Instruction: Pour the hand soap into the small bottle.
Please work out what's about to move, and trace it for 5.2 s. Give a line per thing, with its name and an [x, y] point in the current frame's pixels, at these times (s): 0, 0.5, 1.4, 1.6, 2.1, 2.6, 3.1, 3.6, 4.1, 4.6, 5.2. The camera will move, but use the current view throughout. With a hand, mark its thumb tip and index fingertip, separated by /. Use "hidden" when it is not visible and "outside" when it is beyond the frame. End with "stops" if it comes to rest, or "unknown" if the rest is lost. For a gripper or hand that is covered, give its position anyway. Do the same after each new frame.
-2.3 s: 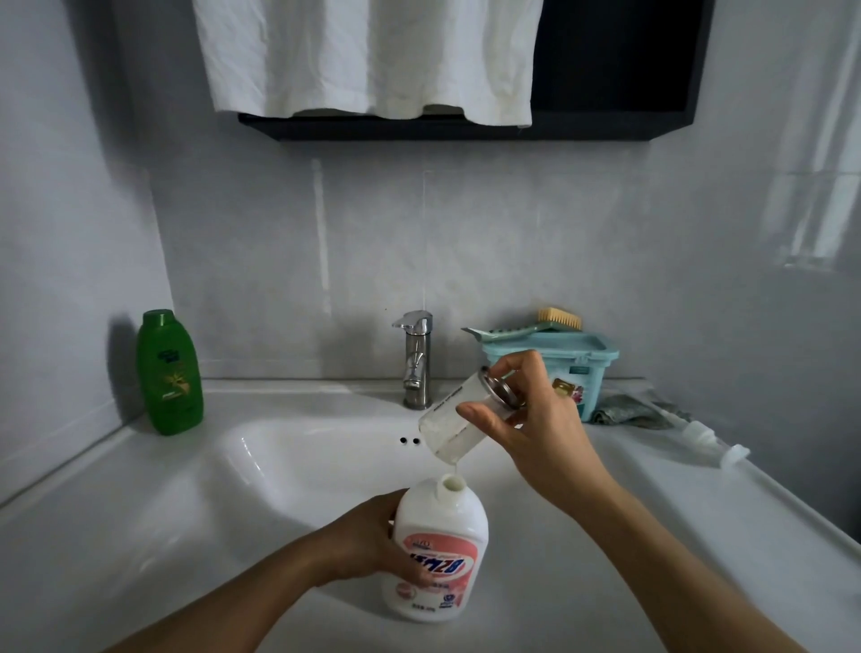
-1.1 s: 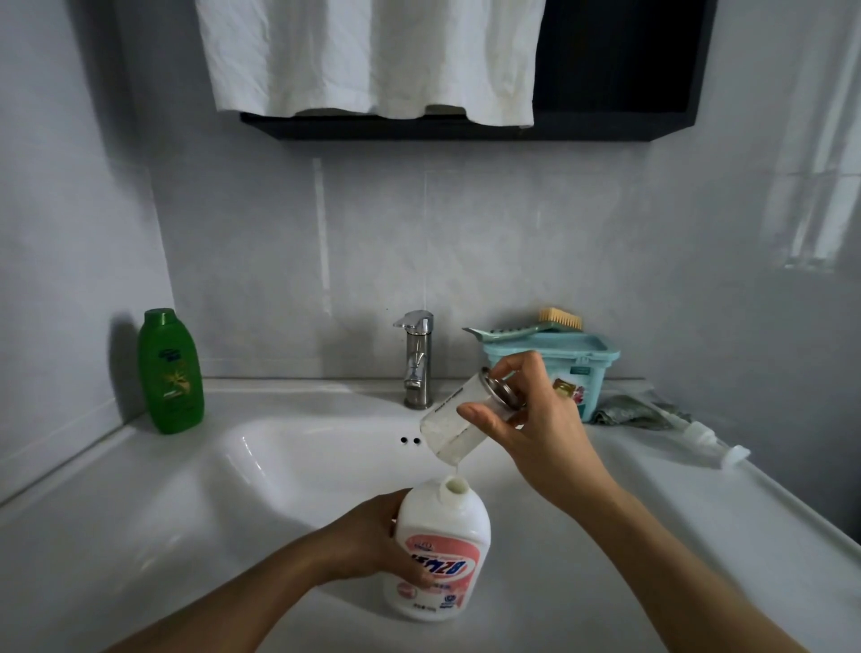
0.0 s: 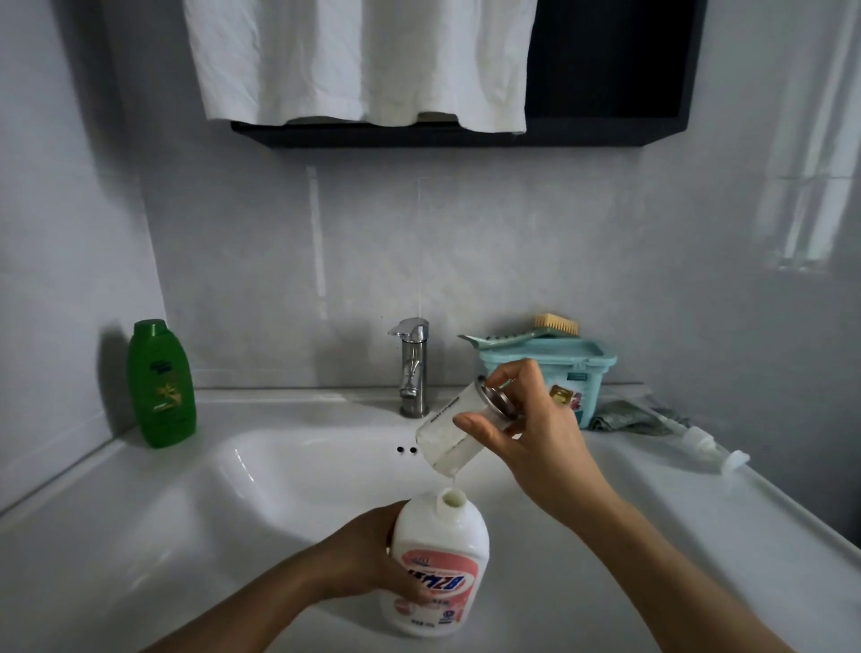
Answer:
left hand: [426, 596]/[447, 514] [426, 598]/[447, 515] [434, 599]/[448, 521] [433, 600]/[448, 526] [436, 601]/[448, 532] stops
right hand: [457, 424]/[488, 392] [459, 422]/[488, 385] [459, 421]/[490, 387] [459, 417]/[489, 385] [457, 415]/[486, 380] [458, 417]/[487, 383] [460, 412]/[490, 378] [463, 409]/[491, 376] stops

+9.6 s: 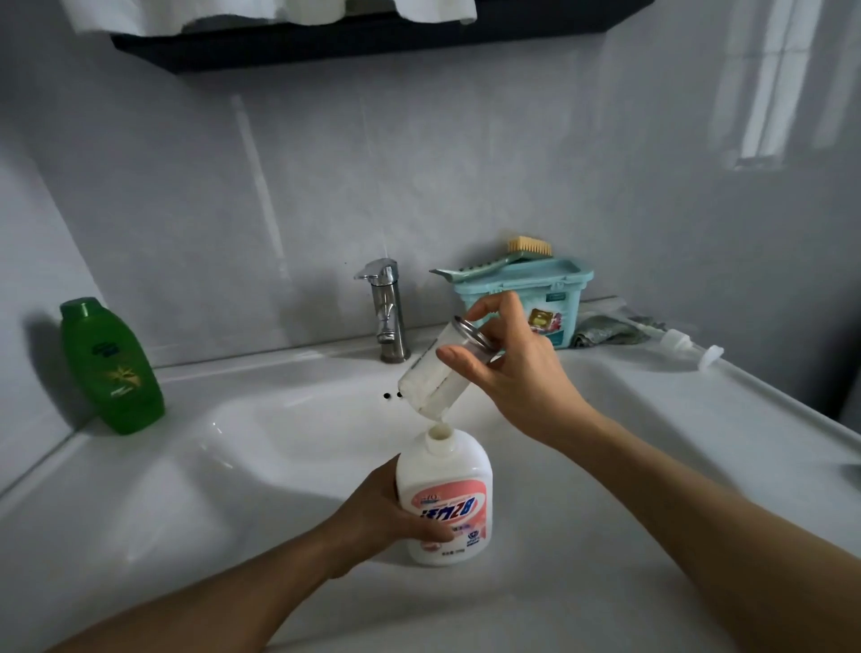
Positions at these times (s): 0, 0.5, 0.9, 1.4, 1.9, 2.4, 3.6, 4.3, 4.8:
white hand soap bottle with pink label: [445, 497] [451, 505] [453, 504] [453, 504] [454, 505] [455, 493] [455, 459] [450, 450] [450, 449]
small clear bottle with metal base: [445, 368] [446, 366] [444, 364] [443, 365] [445, 363] [455, 342] [479, 308] [486, 312] [491, 309]
left hand: [453, 537]/[450, 471] [455, 550]/[455, 484] [457, 551]/[461, 485] [462, 556]/[469, 498] [464, 555]/[469, 499] [461, 543]/[468, 488] [468, 511]/[466, 455] [463, 501]/[458, 447] [464, 500]/[456, 448]
right hand: [439, 350]/[471, 317] [442, 351]/[470, 316] [442, 350]/[471, 316] [439, 350]/[471, 317] [443, 348]/[471, 319] [455, 323]/[486, 300] [496, 276]/[500, 263] [506, 285]/[502, 279] [517, 282]/[506, 282]

